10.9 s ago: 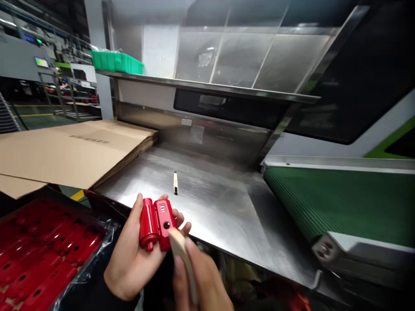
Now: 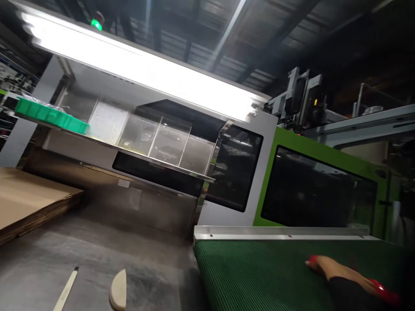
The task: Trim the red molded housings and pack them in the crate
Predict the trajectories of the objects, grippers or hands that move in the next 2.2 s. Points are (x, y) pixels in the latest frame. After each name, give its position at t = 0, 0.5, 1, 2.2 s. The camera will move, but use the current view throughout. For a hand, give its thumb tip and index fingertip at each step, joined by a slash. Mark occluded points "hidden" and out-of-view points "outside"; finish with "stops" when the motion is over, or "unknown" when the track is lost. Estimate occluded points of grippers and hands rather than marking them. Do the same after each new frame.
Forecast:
red molded housing: hidden (274, 240) outside hidden
red plastic sprue runner: hidden (302, 238) outside outside

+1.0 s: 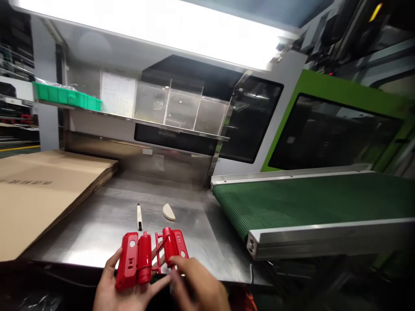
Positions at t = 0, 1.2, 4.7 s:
beige half-moon scraper: (169, 212) (169, 212) (162, 204)
red molded housing: (134, 261) (124, 273) outside
red molded housing: (175, 247) (175, 253) (163, 231)
red plastic sprue runner: (158, 253) (147, 267) hidden
left hand: (128, 246)/(140, 239) (130, 247)/(145, 253) outside/(104, 280)
right hand: (176, 268)/(171, 256) (182, 260)/(178, 259) (159, 206)/(164, 204)

